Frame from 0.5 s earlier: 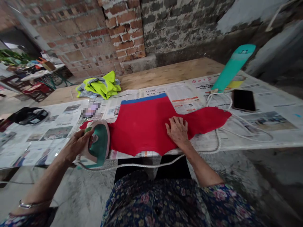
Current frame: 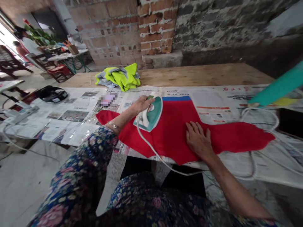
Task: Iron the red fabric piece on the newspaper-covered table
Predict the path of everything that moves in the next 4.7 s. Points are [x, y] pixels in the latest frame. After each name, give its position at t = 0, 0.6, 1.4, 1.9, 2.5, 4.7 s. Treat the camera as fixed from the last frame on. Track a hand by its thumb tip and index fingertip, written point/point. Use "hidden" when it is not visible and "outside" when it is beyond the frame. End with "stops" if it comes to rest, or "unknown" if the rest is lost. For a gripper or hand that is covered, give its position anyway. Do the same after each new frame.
teal and white electric iron: [150, 113] [122, 126] [125, 144] [103, 135] hidden hidden
left hand: [154, 100]/[149, 107] [130, 112]/[127, 116] [130, 128]/[124, 133] [106, 121]/[100, 127] unknown
right hand: [188, 131]/[184, 124] [187, 132]/[184, 124] [192, 134]/[186, 124] [184, 132]/[179, 122] [187, 131]/[184, 124] [204, 133]/[200, 129]

